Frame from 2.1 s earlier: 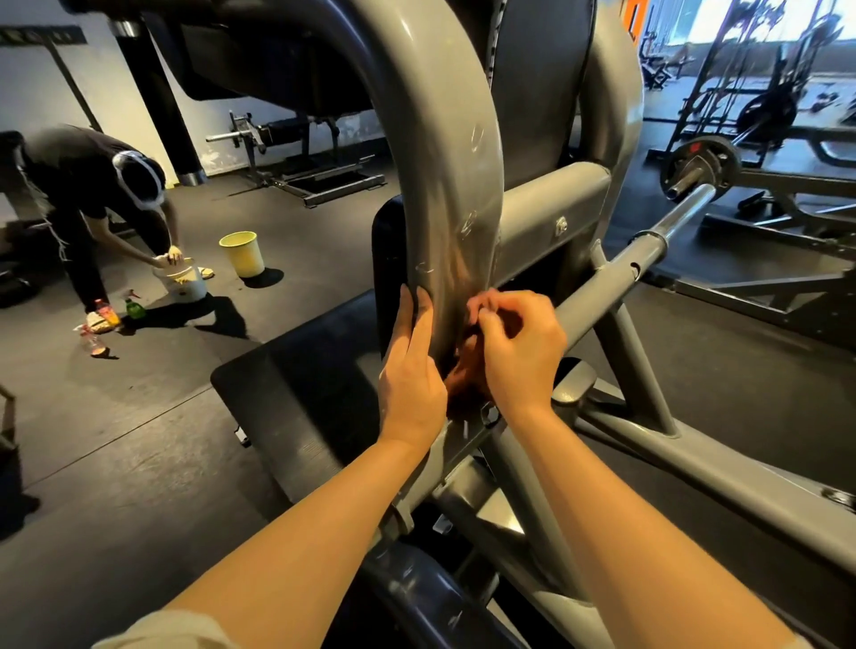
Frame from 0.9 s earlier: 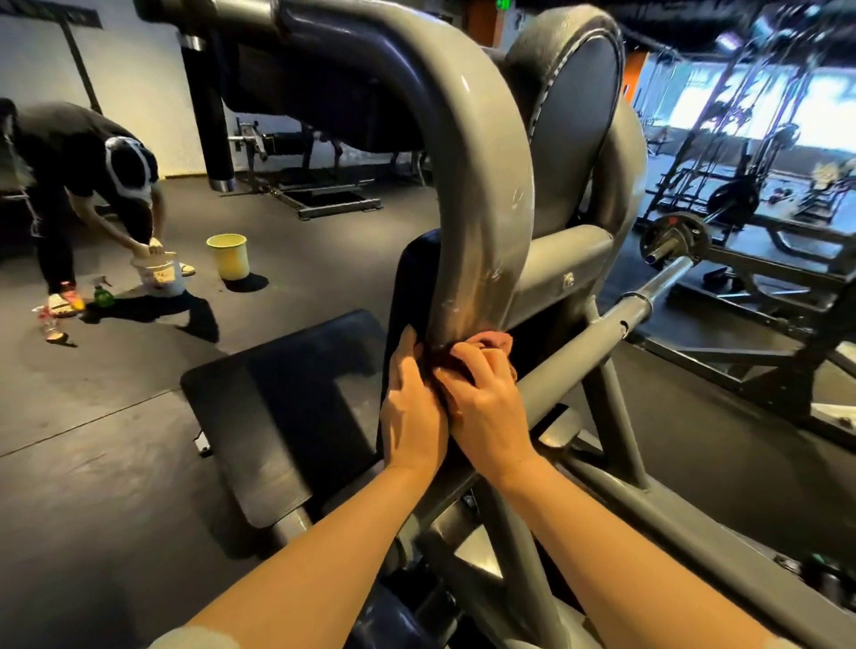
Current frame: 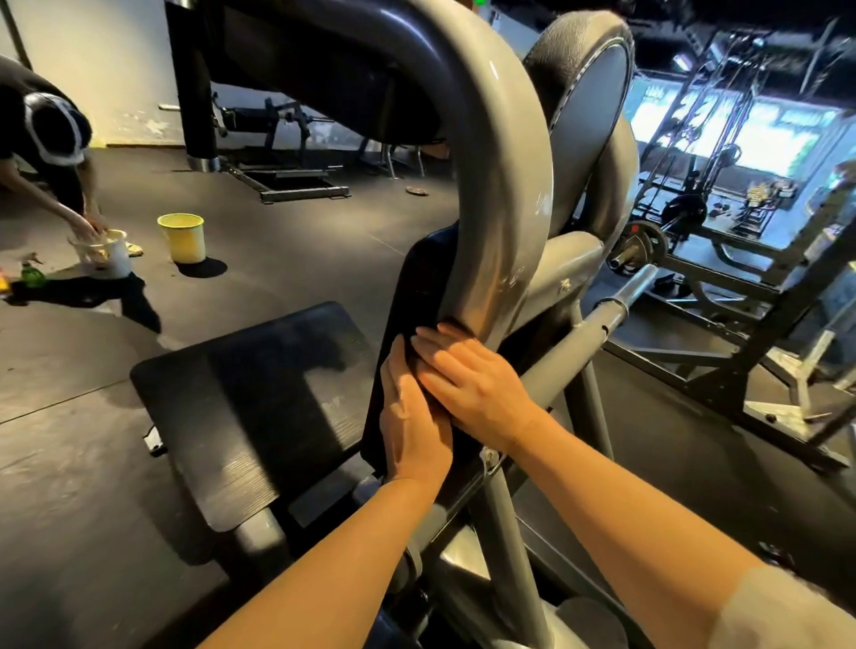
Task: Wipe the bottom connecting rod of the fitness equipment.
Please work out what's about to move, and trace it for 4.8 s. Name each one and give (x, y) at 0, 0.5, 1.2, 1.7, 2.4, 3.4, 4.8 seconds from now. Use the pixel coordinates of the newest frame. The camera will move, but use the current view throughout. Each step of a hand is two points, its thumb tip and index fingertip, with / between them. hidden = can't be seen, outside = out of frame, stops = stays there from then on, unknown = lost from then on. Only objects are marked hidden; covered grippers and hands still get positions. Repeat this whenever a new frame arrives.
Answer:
reddish-brown cleaning cloth: (448, 335) (455, 392) (540, 271) (519, 307) (538, 323) (558, 182) (511, 347)
left hand: (433, 368)/(420, 331) (423, 367)/(421, 334) (466, 316)/(468, 254) (462, 312)/(472, 253) (455, 353)/(456, 295) (487, 240)/(493, 138) (472, 368)/(491, 295)
right hand: (426, 372)/(415, 354) (458, 368)/(447, 344) (512, 303)/(521, 268) (514, 326)/(509, 307) (520, 346)/(544, 306) (525, 251)/(549, 172) (494, 357)/(517, 315)

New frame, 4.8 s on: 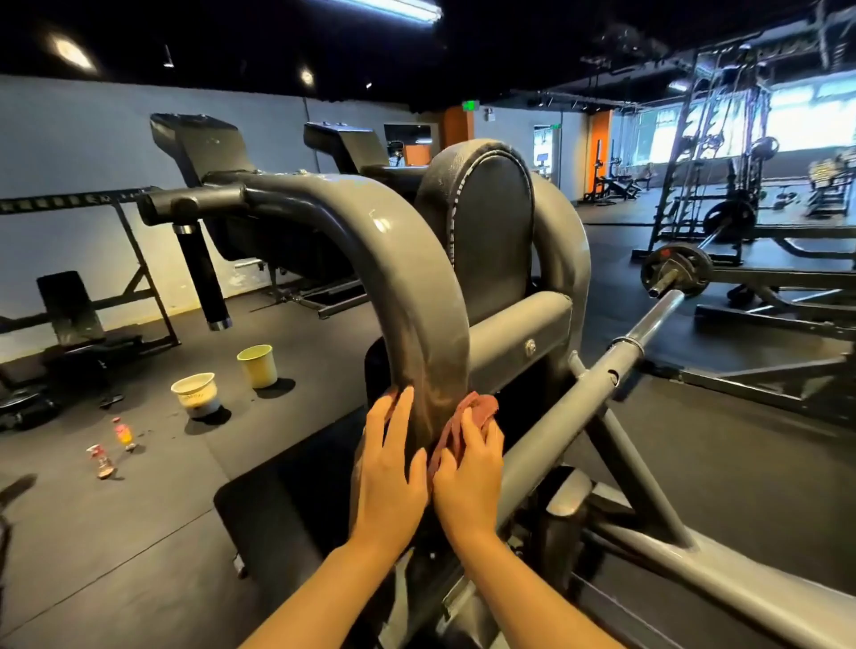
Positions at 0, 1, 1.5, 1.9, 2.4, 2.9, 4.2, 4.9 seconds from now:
reddish-brown cleaning cloth: (463, 422) (414, 393) (397, 544) (404, 586) outside outside outside outside
left hand: (423, 449)/(410, 384) (387, 436)/(398, 410) (326, 633)/(331, 590) outside outside outside outside outside
right hand: (449, 433)/(462, 391) (392, 440)/(395, 408) (409, 609)/(386, 560) outside/(387, 614) outside outside outside outside

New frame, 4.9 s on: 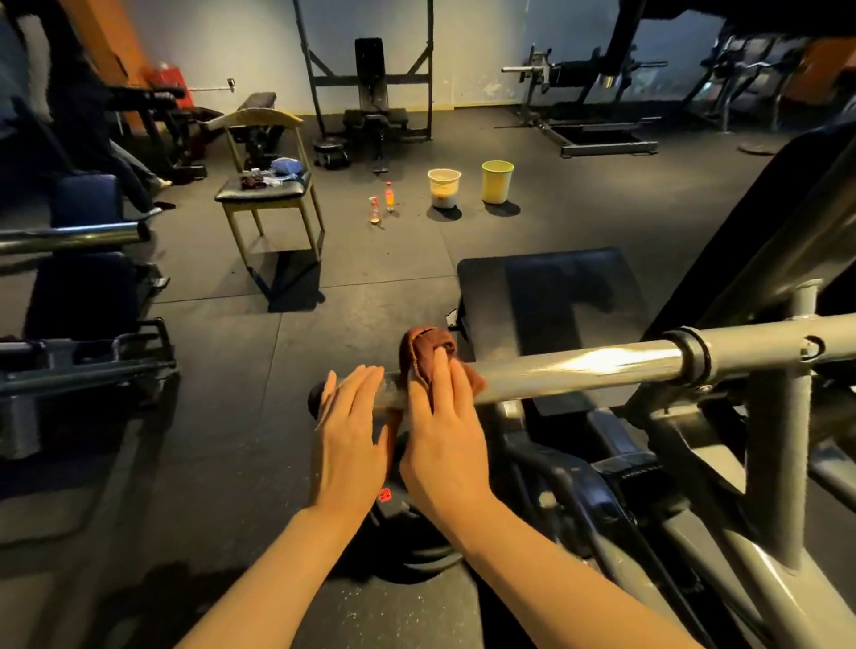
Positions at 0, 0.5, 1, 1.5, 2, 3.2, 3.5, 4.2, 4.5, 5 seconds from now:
reddish-brown cleaning cloth: (431, 355) (421, 357) (414, 350) (318, 379) (407, 356) (676, 358) (707, 371) outside outside outside
left hand: (386, 423)/(375, 373) (324, 435)/(302, 388) (326, 437)/(297, 382) (309, 451)/(292, 394) (386, 432)/(386, 392) (616, 443)/(637, 398) (656, 434)/(681, 385) (628, 627)/(672, 604) outside outside
right hand: (413, 421)/(414, 376) (410, 433)/(407, 384) (429, 410)/(409, 363) (335, 420)/(314, 374) (405, 414)/(399, 363) (668, 407)/(679, 365) (692, 415)/(706, 380) outside outside outside

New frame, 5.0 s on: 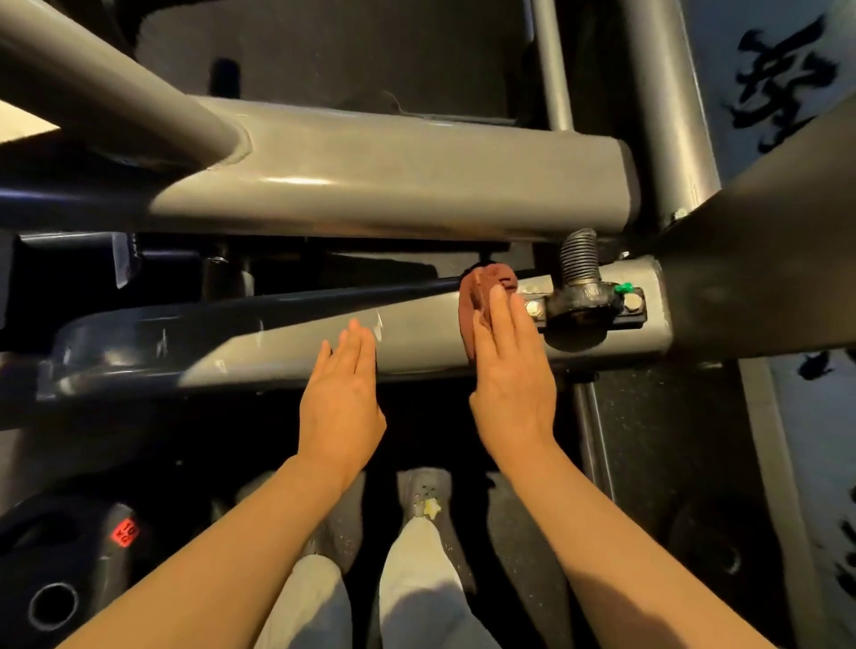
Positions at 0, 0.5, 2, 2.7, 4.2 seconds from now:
reddish-brown cleaning cloth: (484, 297) (482, 295) (349, 317) (380, 322) (191, 323)
left hand: (354, 416)/(359, 341) (354, 411)/(359, 339) (311, 415)/(317, 351) (396, 362)/(388, 318) (227, 344)/(239, 341)
right hand: (492, 387)/(490, 310) (486, 364)/(488, 301) (340, 370)/(335, 327) (431, 329)/(429, 301) (286, 319)/(305, 277)

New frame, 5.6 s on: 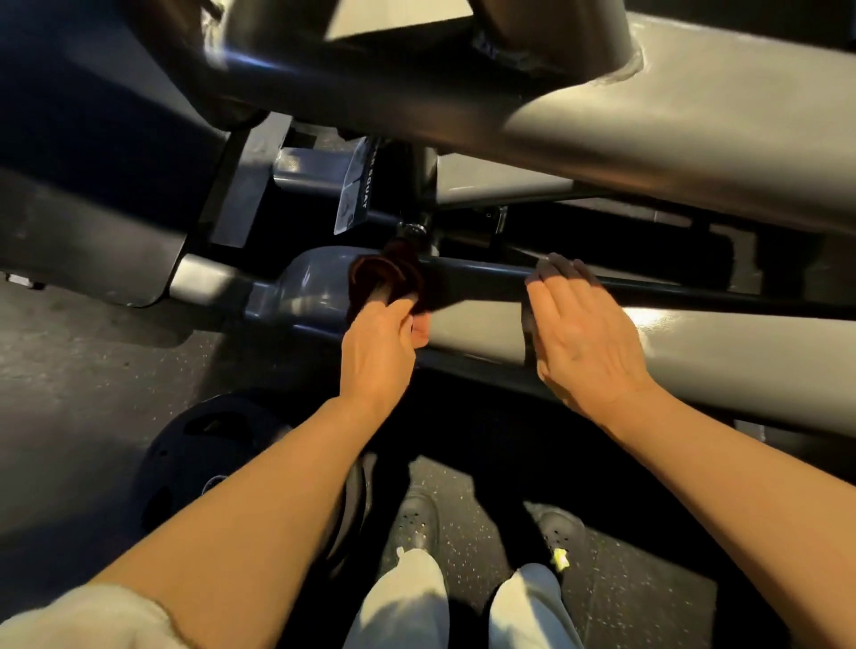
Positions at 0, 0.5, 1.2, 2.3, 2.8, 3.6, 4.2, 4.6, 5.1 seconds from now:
reddish-brown cleaning cloth: (388, 281) (375, 262) (396, 268) (526, 309) (446, 309) (304, 297) (290, 281) (299, 262) (332, 264)
left hand: (402, 313)/(406, 294) (362, 295)/(370, 234) (391, 329)/(407, 284) (539, 359)/(547, 327) (442, 348)/(449, 323) (308, 330)/(316, 313) (289, 284)/(294, 292) (303, 278)/(297, 267) (336, 301)/(337, 279)
right hand: (543, 319)/(547, 280) (481, 301)/(479, 258) (483, 305)/(478, 263) (593, 352)/(577, 307) (490, 333)/(475, 299) (409, 302)/(397, 254) (412, 303)/(397, 259) (411, 295)/(399, 258) (405, 295)/(395, 257)

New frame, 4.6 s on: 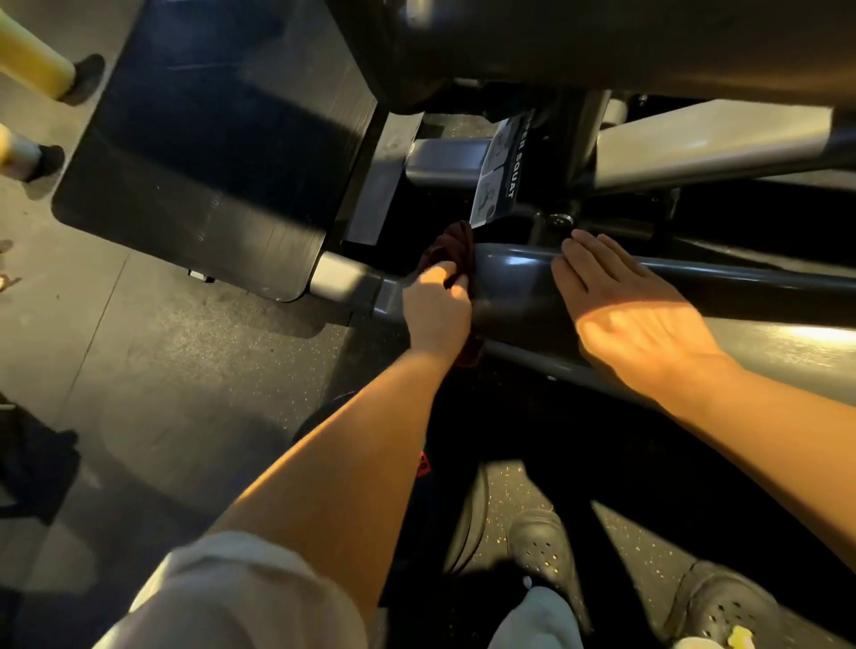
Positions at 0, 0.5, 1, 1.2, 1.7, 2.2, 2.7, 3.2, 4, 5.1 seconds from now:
reddish-brown cleaning cloth: (452, 261) (493, 264) (509, 246) (536, 238) (836, 335) outside outside outside outside outside
left hand: (457, 280)/(448, 267) (496, 307)/(497, 282) (489, 281)/(502, 231) (516, 278)/(530, 232) (798, 394)/(843, 335) outside outside outside outside outside
right hand: (592, 303)/(576, 257) (587, 303)/(572, 255) (592, 313)/(573, 264) (714, 347)/(691, 288) outside outside outside outside outside outside

